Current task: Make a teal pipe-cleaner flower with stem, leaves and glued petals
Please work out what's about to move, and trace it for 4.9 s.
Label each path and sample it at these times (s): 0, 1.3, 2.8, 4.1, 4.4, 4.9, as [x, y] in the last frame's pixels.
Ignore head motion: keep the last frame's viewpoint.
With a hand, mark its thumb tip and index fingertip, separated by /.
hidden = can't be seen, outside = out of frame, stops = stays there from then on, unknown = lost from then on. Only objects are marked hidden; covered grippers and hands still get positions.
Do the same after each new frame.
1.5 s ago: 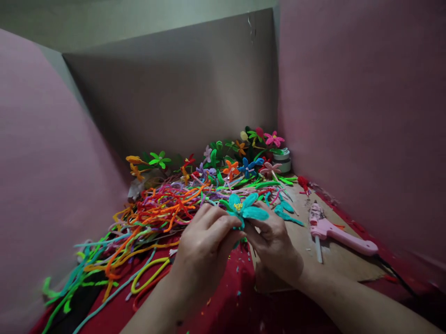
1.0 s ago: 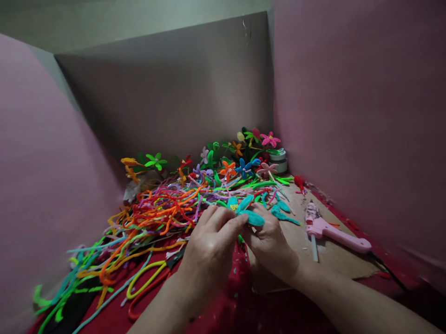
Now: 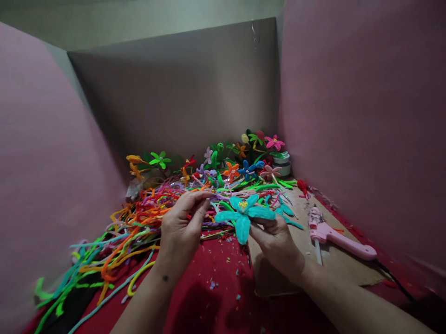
teal pipe-cleaner flower with stem: [243, 213] [245, 208] [234, 205] stops
left hand: [211, 203]/[213, 198] [236, 223]/[240, 229] [230, 218]/[232, 229] [233, 231]/[237, 234] [233, 222]/[233, 232] [229, 225]/[233, 237]
right hand: [243, 223]/[244, 232] [239, 218]/[235, 219] [232, 217]/[233, 213] [234, 218]/[233, 218] [230, 222]/[230, 223] [231, 222]/[229, 220]

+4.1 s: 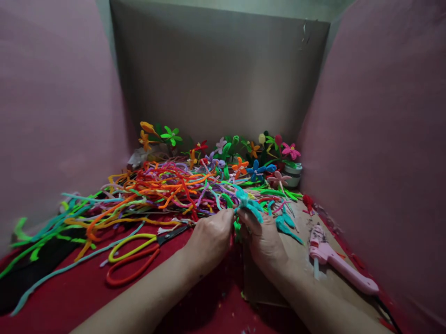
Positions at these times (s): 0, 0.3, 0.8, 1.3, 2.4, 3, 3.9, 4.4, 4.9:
left hand: [233, 224]/[237, 229] [238, 215]/[235, 226] [236, 216]/[236, 230] [235, 214]/[228, 230] [234, 211]/[232, 221] [234, 220]/[236, 227] [239, 213]/[231, 227] [238, 213]/[234, 223] [238, 215]/[240, 221]

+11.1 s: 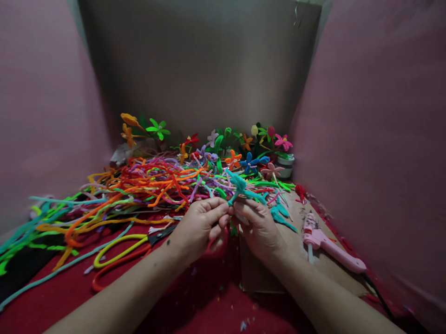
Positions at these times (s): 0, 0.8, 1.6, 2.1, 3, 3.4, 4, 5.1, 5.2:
teal pipe-cleaner flower with stem: [240, 187] [245, 191] [245, 192] [246, 195] [240, 187] stops
left hand: [232, 205]/[230, 214] [233, 206]/[235, 217] [228, 220]/[233, 217] [225, 216]/[232, 212] [233, 206]/[228, 220] [227, 208]/[230, 219] [221, 213]/[229, 214] [230, 206]/[227, 218] [228, 209]/[228, 218]

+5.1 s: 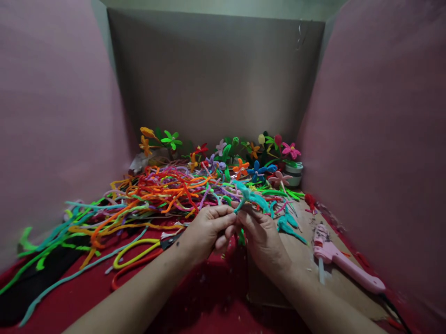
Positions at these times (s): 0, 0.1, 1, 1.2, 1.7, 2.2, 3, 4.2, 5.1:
left hand: [238, 215]/[235, 226] [236, 218]/[236, 226] [240, 216]/[240, 223] [236, 217]/[237, 226] [237, 222]/[239, 222] [238, 213]/[235, 222] [240, 219]/[239, 229] [242, 221]/[243, 229] [237, 226]/[243, 225]

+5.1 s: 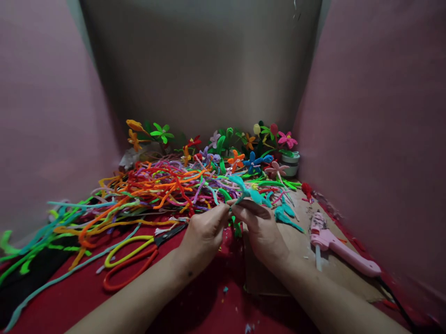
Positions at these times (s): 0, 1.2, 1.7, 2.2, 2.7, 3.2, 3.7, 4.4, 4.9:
teal pipe-cleaner flower with stem: [247, 193] [242, 186] [244, 186] [245, 184] [247, 189] [248, 187] [250, 195] [246, 186] [248, 187]
left hand: [231, 219]/[238, 217] [232, 209]/[230, 222] [231, 212]/[235, 224] [233, 210]/[230, 222] [233, 216]/[234, 219] [230, 214]/[233, 224] [233, 215]/[236, 217] [233, 213]/[235, 222] [237, 214]/[235, 218]
right hand: [235, 207]/[230, 207] [235, 204]/[229, 209] [234, 209]/[233, 208] [233, 207]/[227, 208] [233, 206]/[228, 205] [233, 209]/[226, 202] [234, 206]/[229, 202] [237, 208]/[238, 213] [236, 207]/[237, 211]

